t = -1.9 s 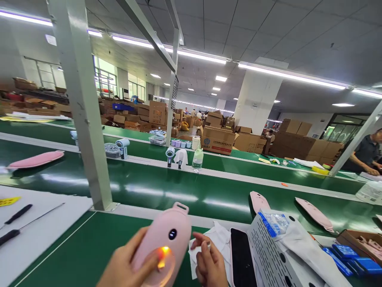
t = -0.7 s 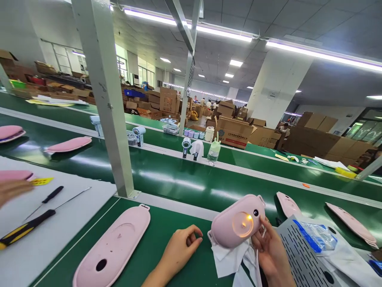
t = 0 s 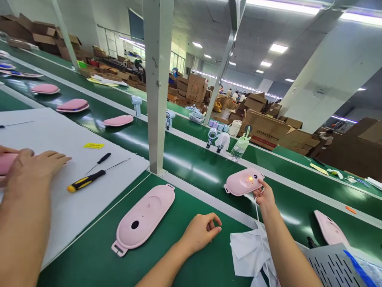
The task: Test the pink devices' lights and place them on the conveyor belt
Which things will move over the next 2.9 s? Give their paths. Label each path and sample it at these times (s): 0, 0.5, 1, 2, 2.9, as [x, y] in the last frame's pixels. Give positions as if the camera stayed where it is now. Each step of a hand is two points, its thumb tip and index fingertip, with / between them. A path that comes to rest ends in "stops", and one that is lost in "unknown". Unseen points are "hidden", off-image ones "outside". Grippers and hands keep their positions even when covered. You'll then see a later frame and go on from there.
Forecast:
pink oval device: [146, 216] [146, 216] [149, 214] outside [201, 231]
white charging cable: [258, 219] [263, 227] [256, 235] outside outside
left hand: [221, 229]/[220, 230] [221, 229]/[220, 229] [163, 201]/[160, 191] [179, 275]/[157, 220] [208, 237]/[201, 206]
right hand: [260, 179]/[258, 181] [267, 187]/[265, 188] [256, 231]/[245, 229] outside [220, 249]/[211, 250]

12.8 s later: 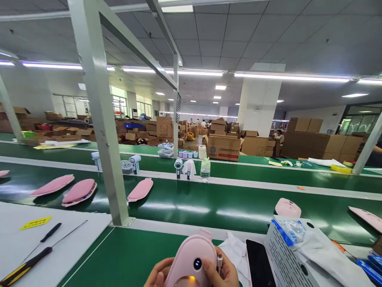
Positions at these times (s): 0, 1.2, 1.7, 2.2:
pink oval device: hidden [214, 197] [211, 201] [210, 207]
white charging cable: hidden [234, 215] [228, 210] [207, 250]

